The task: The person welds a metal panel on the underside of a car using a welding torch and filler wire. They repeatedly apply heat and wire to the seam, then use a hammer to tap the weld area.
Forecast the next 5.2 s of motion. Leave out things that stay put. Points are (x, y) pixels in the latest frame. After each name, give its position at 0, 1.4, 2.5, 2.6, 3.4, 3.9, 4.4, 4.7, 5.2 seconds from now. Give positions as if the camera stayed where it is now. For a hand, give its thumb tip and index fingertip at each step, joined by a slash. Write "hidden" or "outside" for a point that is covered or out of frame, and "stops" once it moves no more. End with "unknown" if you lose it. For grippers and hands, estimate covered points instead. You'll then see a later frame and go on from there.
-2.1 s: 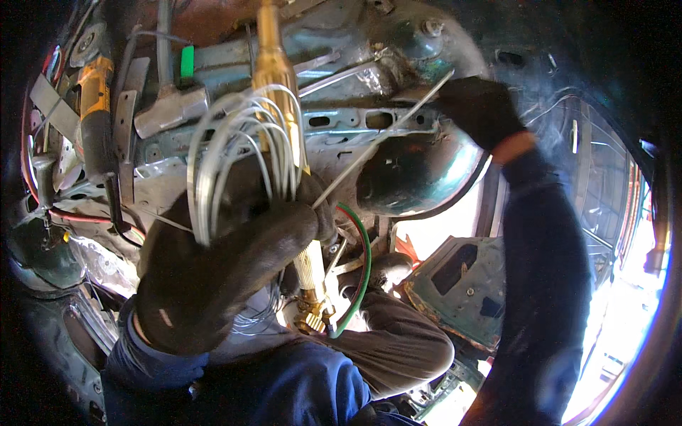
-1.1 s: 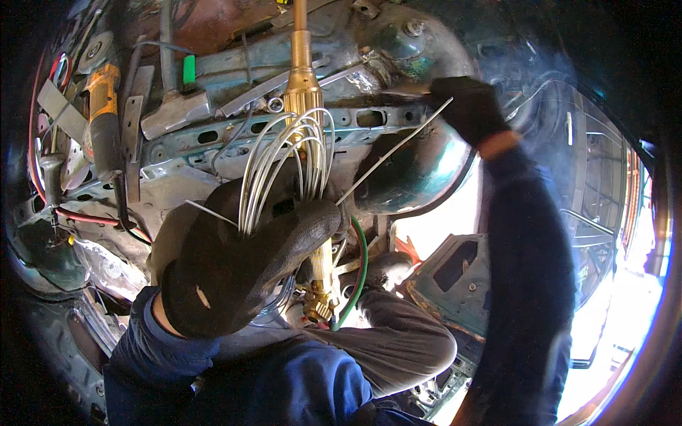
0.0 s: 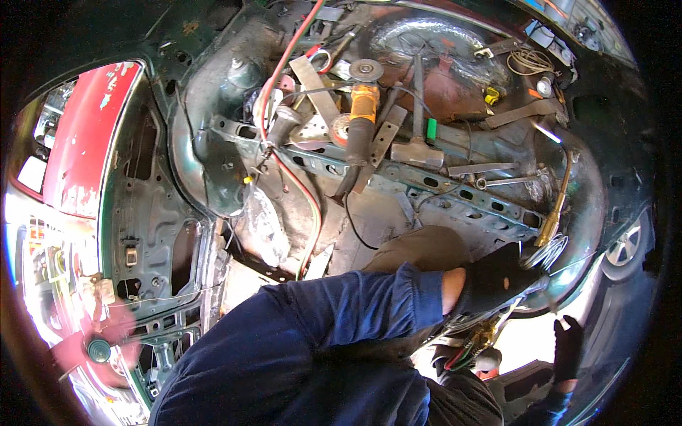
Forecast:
brass welding torch with hoses: (545, 236) (564, 314) (542, 322) (551, 315) (569, 313) (560, 325) (568, 308) (560, 289) (555, 282)
coil of silver filler wire: (536, 266) (554, 324) (454, 209) (456, 212) (466, 224) (469, 241) (474, 226) (485, 216) (481, 217)
left hand: (547, 283)/(541, 278) (549, 335)/(571, 333) (461, 222)/(463, 216) (463, 227)/(464, 218) (475, 234)/(475, 229) (468, 250)/(477, 233) (479, 239)/(480, 231) (495, 220)/(495, 219) (481, 235)/(477, 245)
right hand: (556, 326)/(562, 321) (491, 399)/(518, 362) (495, 378)/(511, 370) (506, 372)/(520, 363) (528, 382)/(545, 370) (522, 398)/(529, 382) (532, 379)/(540, 368) (535, 356)/(542, 349) (530, 347)/(541, 341)

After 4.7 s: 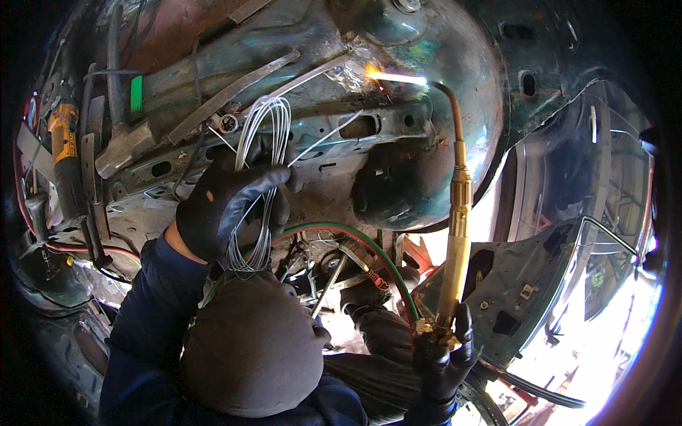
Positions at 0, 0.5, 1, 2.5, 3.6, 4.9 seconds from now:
brass welding torch with hoses: (459, 218) (447, 209) (453, 193) stops
coil of silver filler wire: (259, 176) (255, 179) (292, 115) (323, 99) (326, 97) (329, 97)
left hand: (278, 175)/(286, 166) (263, 214)/(269, 226) (311, 144)/(315, 149) (338, 127)/(348, 121) (335, 130)/(352, 123) (340, 124)/(350, 122)
right hand: (442, 350)/(460, 305) (431, 333)/(454, 295) (438, 321)/(457, 282) (431, 319)/(459, 280) (430, 318)/(450, 282) (425, 317)/(448, 281)

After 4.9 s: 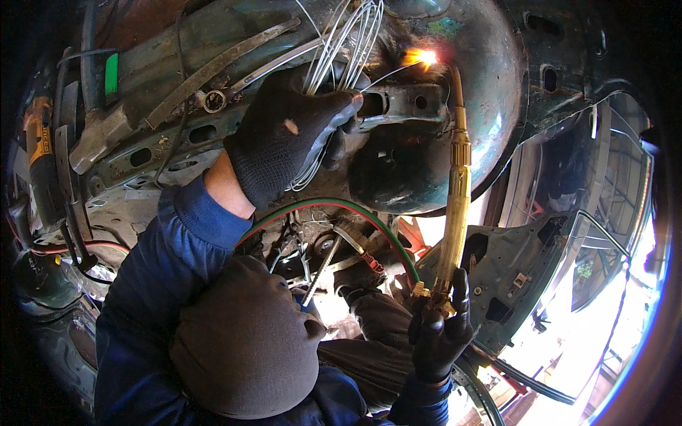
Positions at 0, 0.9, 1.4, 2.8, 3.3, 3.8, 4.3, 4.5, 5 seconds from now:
left hand: (351, 103)/(360, 102) (358, 97)/(354, 117) (361, 108)/(355, 113) (351, 114)/(361, 106) (350, 112)/(365, 107) (348, 101)/(360, 106) (356, 99)/(355, 114) (353, 98)/(351, 120) (349, 103)/(358, 109)

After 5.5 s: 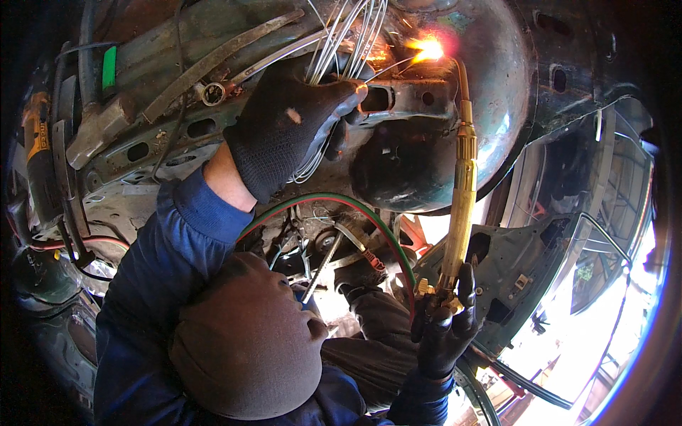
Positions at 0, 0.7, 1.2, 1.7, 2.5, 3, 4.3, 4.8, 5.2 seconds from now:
left hand: (357, 108)/(370, 100) (360, 97)/(363, 110) (356, 102)/(366, 102) (352, 97)/(372, 89) (357, 95)/(365, 102) (358, 89)/(363, 105) (361, 90)/(364, 103) (360, 80)/(361, 105) (364, 82)/(361, 108)

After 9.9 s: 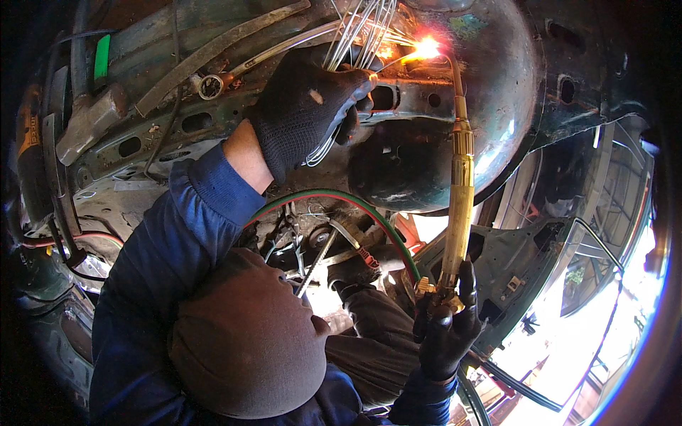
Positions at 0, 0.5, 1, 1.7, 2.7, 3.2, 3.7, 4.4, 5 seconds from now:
brass welding torch with hoses: (461, 174) (460, 172) (458, 171) (401, 201) (394, 314) (391, 391) (269, 388) (75, 331) (72, 385)
coil of silver filler wire: (354, 59) (354, 57) (356, 57) (165, 102) (95, 256) hidden outside hidden hidden
left hand: (372, 79)/(367, 103) (372, 78)/(370, 100) (374, 77)/(372, 98) (194, 149)/(205, 142) (108, 277)/(136, 262) outside outside/(249, 368) outside/(105, 336) unknown
right hand: (442, 305)/(458, 267) (436, 302)/(455, 267) (434, 301)/(453, 268) (389, 351)/(418, 297) (345, 399)/(385, 382) (319, 424)/(383, 388) (358, 348)/(384, 307) (318, 262)/(324, 259) (394, 303)/(393, 295)

